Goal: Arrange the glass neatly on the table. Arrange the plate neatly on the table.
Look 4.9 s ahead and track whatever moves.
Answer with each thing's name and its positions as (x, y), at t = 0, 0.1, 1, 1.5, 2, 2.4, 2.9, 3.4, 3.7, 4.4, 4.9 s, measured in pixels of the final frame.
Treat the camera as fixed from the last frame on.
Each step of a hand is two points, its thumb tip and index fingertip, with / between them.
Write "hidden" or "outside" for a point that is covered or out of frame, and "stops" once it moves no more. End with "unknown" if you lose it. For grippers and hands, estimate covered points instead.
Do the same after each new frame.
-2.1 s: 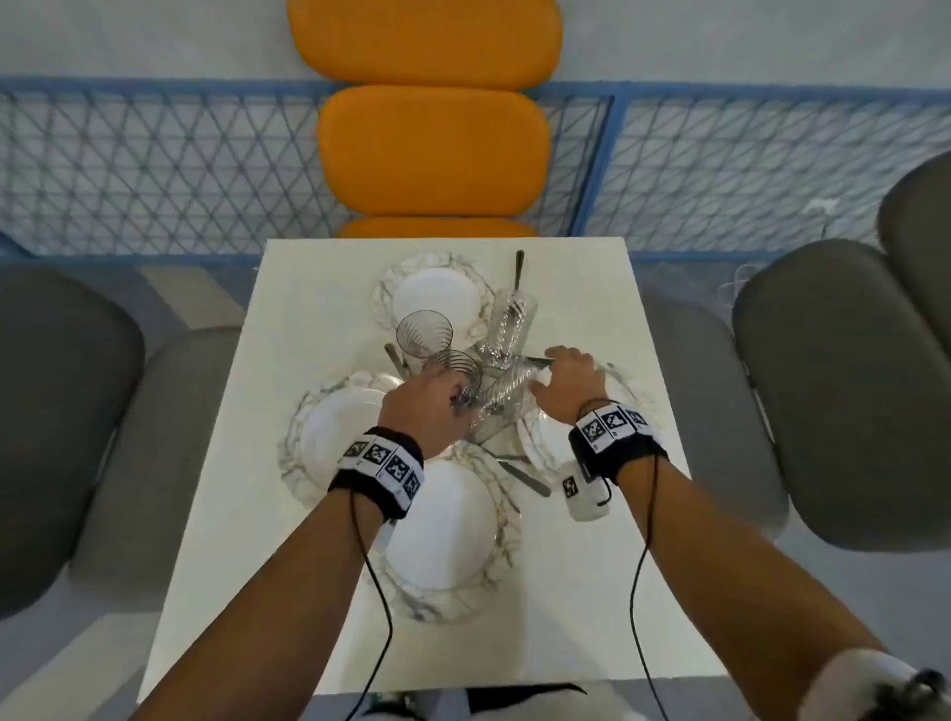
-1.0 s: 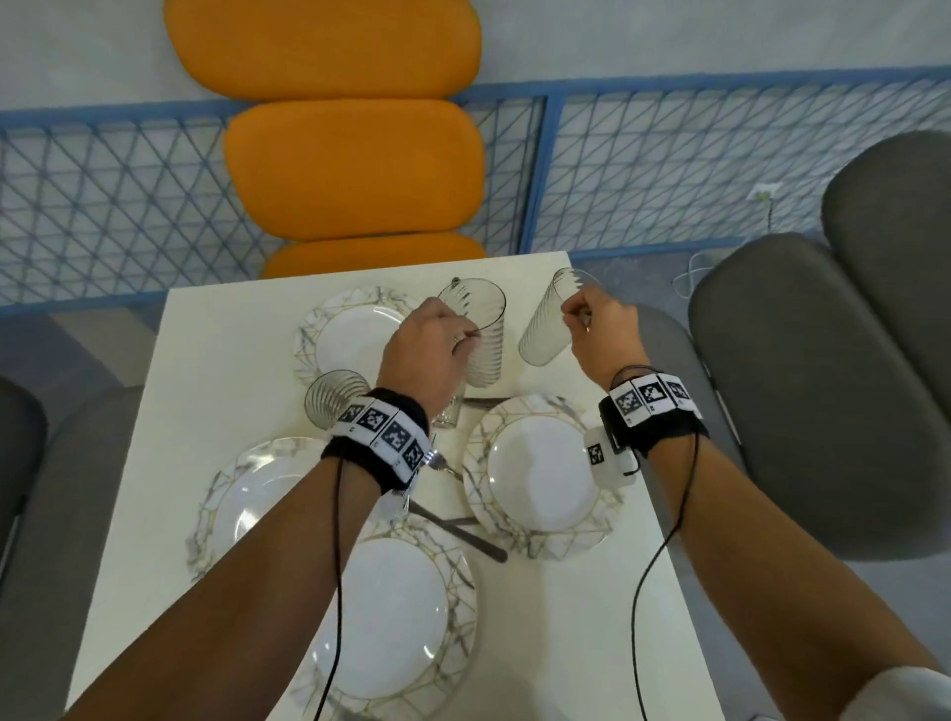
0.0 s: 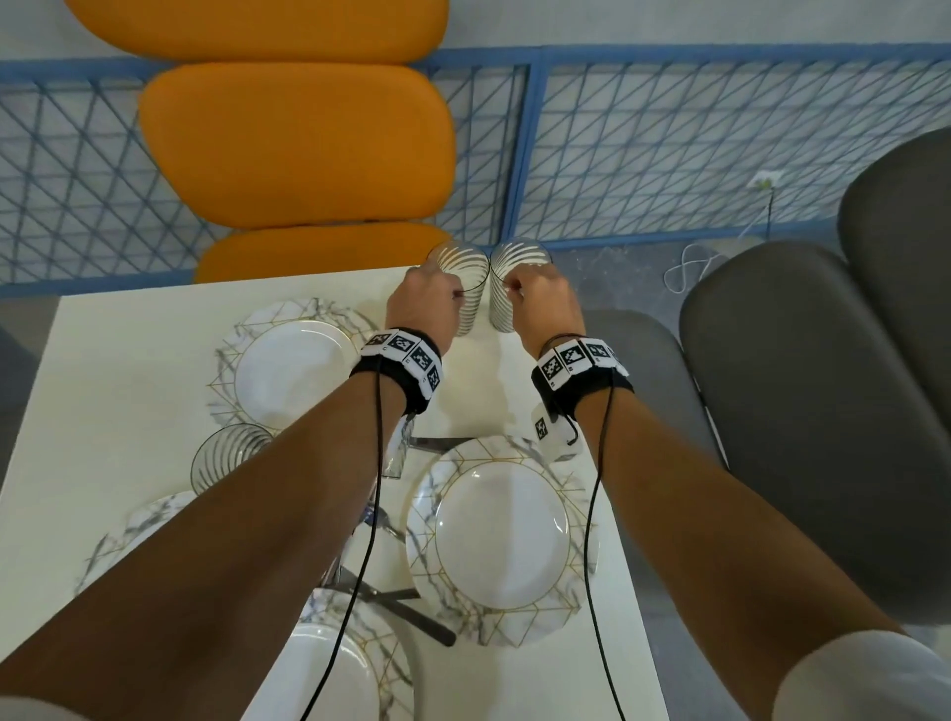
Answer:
ribbed clear glass: (232, 458) (232, 458) (257, 455) (240, 449) (374, 364) (462, 342) (469, 328) (469, 340) stops
ribbed clear glass: hidden hidden (369, 418) (386, 393) (486, 357) (532, 344) (534, 325) stops
white marble-rimmed plate: (319, 681) (319, 681) (319, 681) (319, 681) (319, 681) (319, 681) (319, 681) (319, 681) (319, 681) (334, 668) (343, 565)
left hand: (456, 296)/(454, 296) (461, 302)/(459, 289) (304, 493)/(243, 400) (269, 487)/(220, 412) (404, 386)/(341, 317) (486, 370)/(435, 312) (501, 359)/(437, 310) (369, 418)/(368, 413) (304, 498)/(304, 502) (246, 606)/(248, 601) (204, 571)/(230, 562)
right hand: (516, 290)/(510, 283) (518, 298)/(512, 277) (375, 436)/(375, 411) (352, 422)/(416, 406) (465, 396)/(515, 350) (518, 377)/(557, 340) (519, 364)/(560, 321) (516, 419)/(537, 381) (411, 491)/(401, 476) (336, 592)/(343, 593) (494, 525)/(501, 511)

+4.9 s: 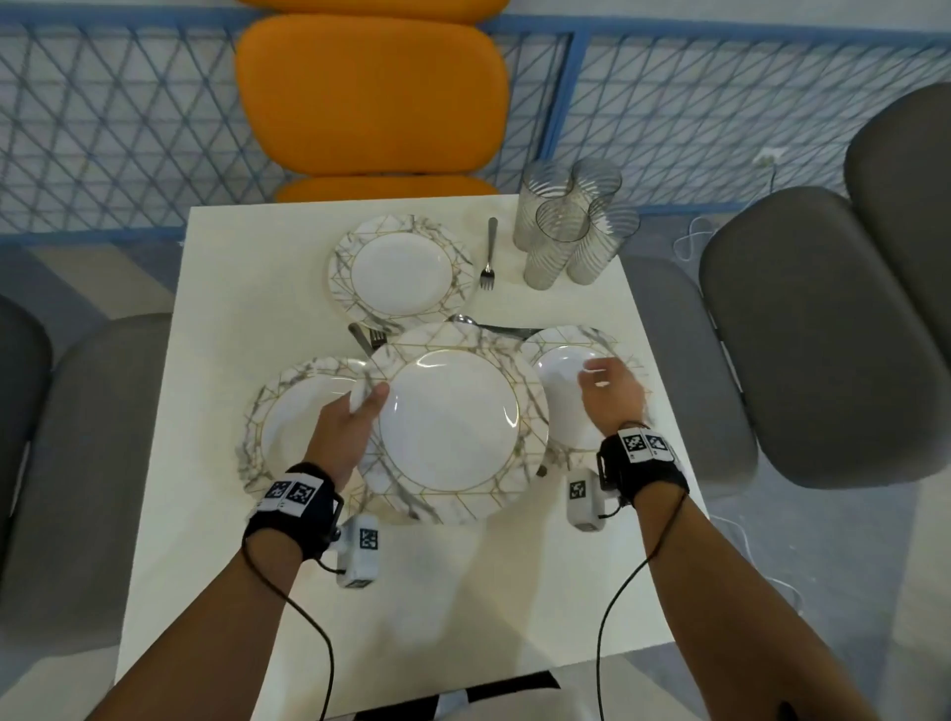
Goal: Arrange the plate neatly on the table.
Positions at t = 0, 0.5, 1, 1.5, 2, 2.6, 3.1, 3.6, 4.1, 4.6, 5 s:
white marble-rimmed plate: (450, 421) (436, 402) (440, 394) hidden hidden hidden hidden hidden hidden hidden hidden
white marble-rimmed plate: (576, 395) (585, 396) (560, 363) (464, 384) (348, 392) (240, 411) (249, 382) (311, 392) hidden hidden hidden
white marble-rimmed plate: (316, 433) (316, 433) (316, 433) (316, 433) (316, 433) (332, 439) (443, 354) (401, 356) (358, 380) (326, 375) (314, 369)
left hand: (383, 381)/(384, 393) (370, 364)/(384, 397) (352, 349)/(360, 357) (402, 348)/(399, 350) (273, 385)/(281, 380) (151, 427)/(157, 419) (162, 396)/(165, 393) (234, 379)/(257, 386) (296, 376)/(296, 376) (272, 382)/(268, 376) (257, 376)/(260, 373)
right hand: (583, 376)/(586, 369) (646, 404)/(664, 401) (637, 356)/(633, 346) (535, 358)/(540, 349) (436, 341)/(428, 360) (392, 412)/(405, 410) (528, 329)/(525, 319) (488, 318)/(484, 315) (435, 334)/(429, 317) (459, 281)/(472, 291) (465, 286)/(473, 291)

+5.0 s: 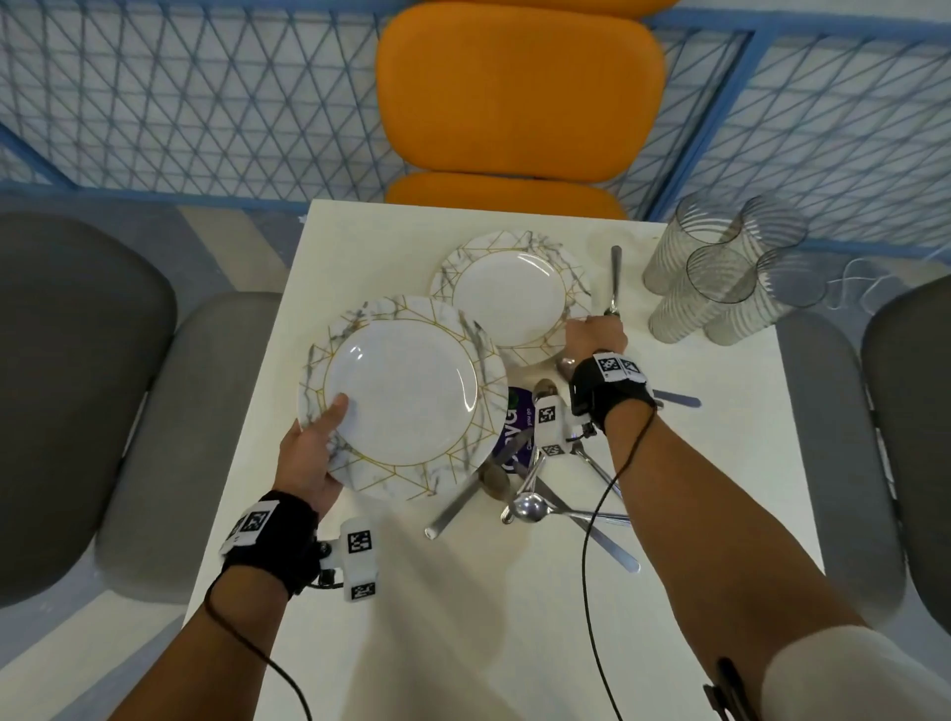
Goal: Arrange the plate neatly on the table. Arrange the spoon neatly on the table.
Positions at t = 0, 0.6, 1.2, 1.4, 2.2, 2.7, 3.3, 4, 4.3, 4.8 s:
white marble-rimmed plate: (401, 392) (378, 401) hidden hidden hidden hidden hidden hidden hidden hidden
white marble-rimmed plate: (510, 297) (511, 316) (463, 431) (470, 436) (749, 524) (743, 517) stops
metal spoon: hidden hidden hidden hidden (452, 440) (452, 440) (452, 440) (459, 456) (489, 460) (503, 446)
metal spoon: (562, 511) (562, 511) (562, 511) (562, 511) (562, 511) (562, 511) (562, 511) (526, 505) (541, 471) (533, 454)
left hand: (346, 400)/(349, 392) (323, 391)/(332, 392) (361, 405)/(393, 406) (397, 419)/(383, 417) (681, 509)/(641, 460) (677, 508)/(640, 460) (543, 473)/(556, 463) (488, 484)/(497, 472) (486, 472)/(484, 470) (506, 427)/(519, 430)
right hand: (580, 328)/(587, 333) (616, 324)/(617, 309) (568, 393)/(566, 367) (577, 404)/(575, 377) (840, 524)/(838, 508) (825, 518)/(831, 505) (737, 498)/(723, 471) (526, 513)/(527, 495) (548, 473)/(546, 468) (537, 431)/(543, 401)

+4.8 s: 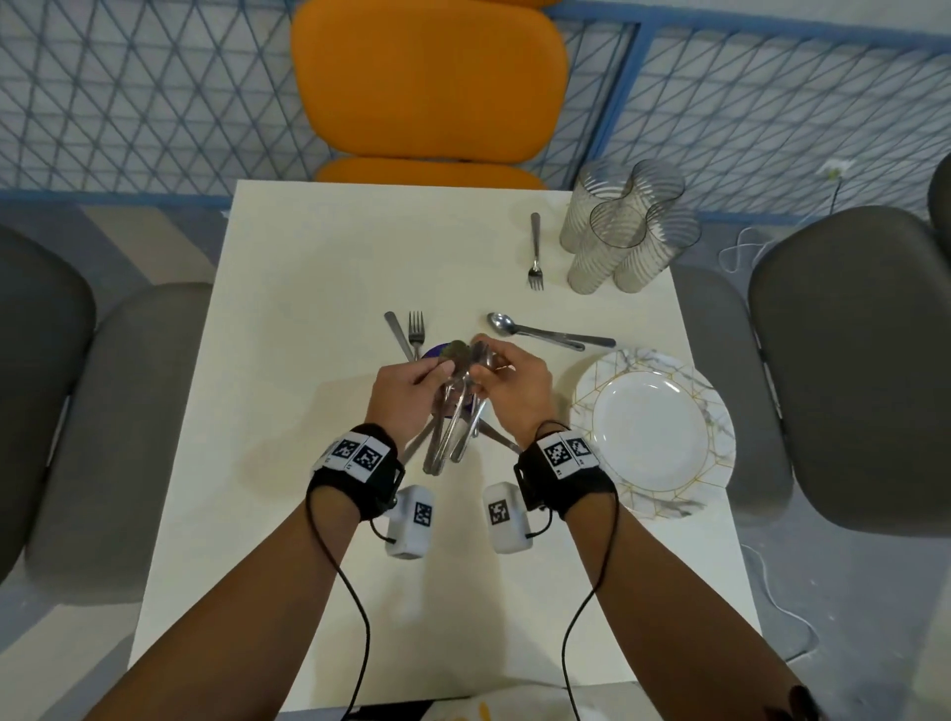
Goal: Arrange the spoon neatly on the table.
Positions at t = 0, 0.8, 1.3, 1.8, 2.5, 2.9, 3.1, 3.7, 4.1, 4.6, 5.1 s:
metal spoon: (447, 394) (442, 398) (424, 393) (426, 366) (386, 382) (389, 394) (396, 381) (426, 377) (429, 387) (414, 385) (374, 394)
metal spoon: (473, 389) (460, 354) hidden hidden hidden hidden hidden hidden hidden hidden hidden
metal spoon: (532, 332) (532, 332) (515, 329) (477, 323) (395, 382) hidden hidden hidden hidden hidden hidden
metal spoon: (481, 370) (481, 370) (481, 370) (481, 370) (481, 370) (474, 341) (493, 313) (434, 359) hidden hidden hidden
left hand: (446, 367)/(458, 368) (450, 377)/(464, 366) (436, 374)/(448, 378) (425, 354)/(445, 353) (392, 367)/(405, 366) (386, 376)/(403, 379) (393, 362)/(409, 368) (424, 351)/(445, 358) (426, 365)/(448, 370) (395, 409)/(412, 411) (375, 412)/(368, 403)
right hand: (474, 368)/(477, 342) (466, 338)/(468, 335) (535, 339)/(529, 334) (481, 337)/(478, 336) (479, 335)/(488, 336) (466, 340)/(482, 336) (494, 312)/(490, 315) (444, 342)/(449, 327) (446, 347)/(445, 333) (423, 373)/(425, 365) (404, 412)/(396, 380)

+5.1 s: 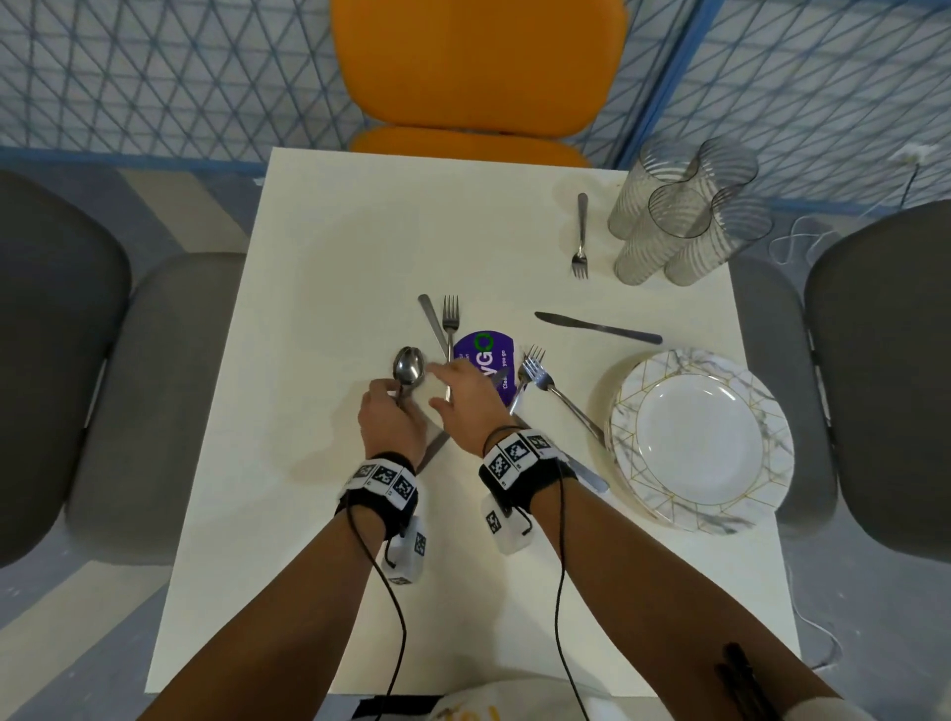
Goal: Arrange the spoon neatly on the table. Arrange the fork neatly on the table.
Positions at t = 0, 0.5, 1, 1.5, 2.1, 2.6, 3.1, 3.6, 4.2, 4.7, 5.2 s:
metal fork: (450, 330) (450, 330) (450, 330) (450, 330) (457, 303) (485, 298) (519, 334) (485, 330) (484, 347) (504, 332) (516, 285)
metal fork: (563, 398) (563, 398) (563, 398) (546, 379) (551, 374) (558, 313) (519, 318) hidden hidden hidden hidden
metal fork: (523, 384) (523, 384) (523, 384) (523, 384) (523, 384) (523, 384) (523, 384) (519, 408) (542, 379) (512, 351) (512, 282)
left hand: (406, 399)/(398, 390) (404, 401)/(402, 401) (406, 402)/(401, 401) (439, 358)/(438, 357) (445, 338)/(418, 298) (464, 320)/(453, 320) (502, 330)/(511, 331) (469, 349)/(494, 352) (475, 363)/(491, 371) (493, 353)/(516, 362) (492, 304)/(501, 327)
right hand: (435, 402)/(429, 368) (434, 362)/(426, 359) (432, 366)/(428, 359) (549, 356)/(545, 348) (549, 374)/(559, 363) (555, 317)/(552, 319) (515, 304)/(518, 304) (522, 320)/(520, 338) (531, 357)/(534, 374) (505, 321)/(506, 336) (572, 272)/(564, 276)

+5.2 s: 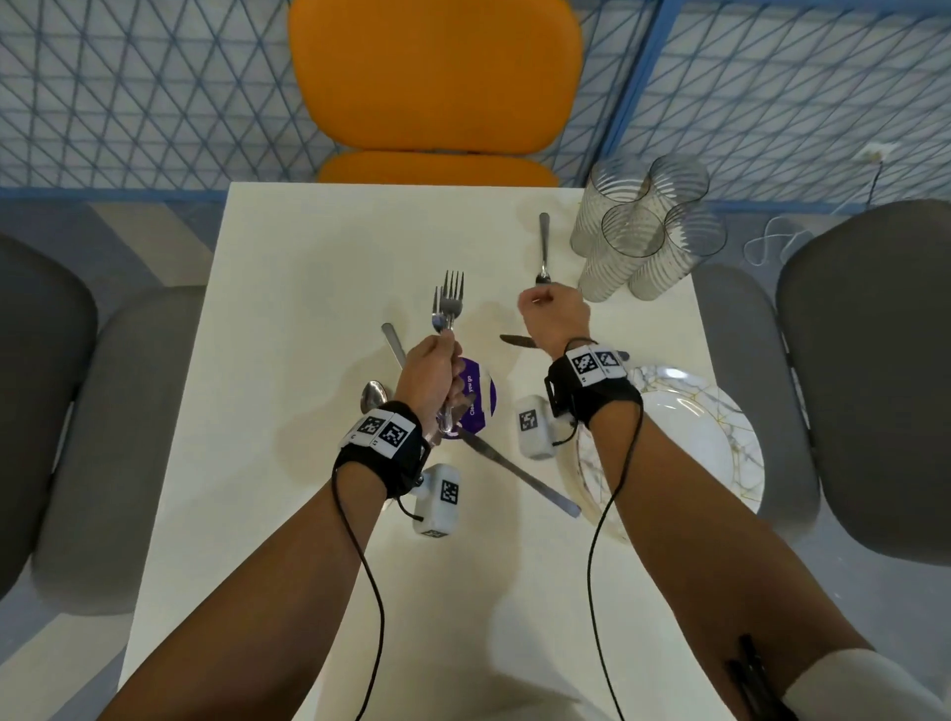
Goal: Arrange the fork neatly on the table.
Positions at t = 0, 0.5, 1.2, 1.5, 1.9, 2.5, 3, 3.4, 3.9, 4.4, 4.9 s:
metal fork: (449, 327) (452, 309) (439, 304) (446, 306) (473, 353) (456, 349) (460, 368) (469, 409) (443, 447) (404, 418) (402, 417)
metal fork: (544, 250) (545, 242) (516, 283) (502, 344) (478, 344) hidden hidden hidden hidden hidden hidden
metal table knife: (434, 438) (434, 438) (434, 438) (434, 438) hidden hidden hidden (437, 436) (433, 464) (429, 480) (429, 480)
left hand: (449, 334)/(458, 357) (451, 320)/(470, 331) (435, 320)/(458, 326) (439, 324)/(462, 335) (465, 352)/(493, 365) (459, 354)/(467, 369) (456, 386)/(483, 383) (420, 463)/(430, 437) (415, 441)/(426, 439) (401, 456)/(401, 442) (399, 454)/(401, 453)
right hand: (530, 296)/(523, 300) (535, 277)/(556, 262) (553, 281)/(557, 277) (523, 282)/(523, 288) (482, 295)/(492, 286) (454, 293)/(457, 290) (465, 311)/(459, 303) (484, 347)/(471, 342) (441, 382)/(429, 380) (400, 396)/(395, 382) (418, 392)/(414, 379)

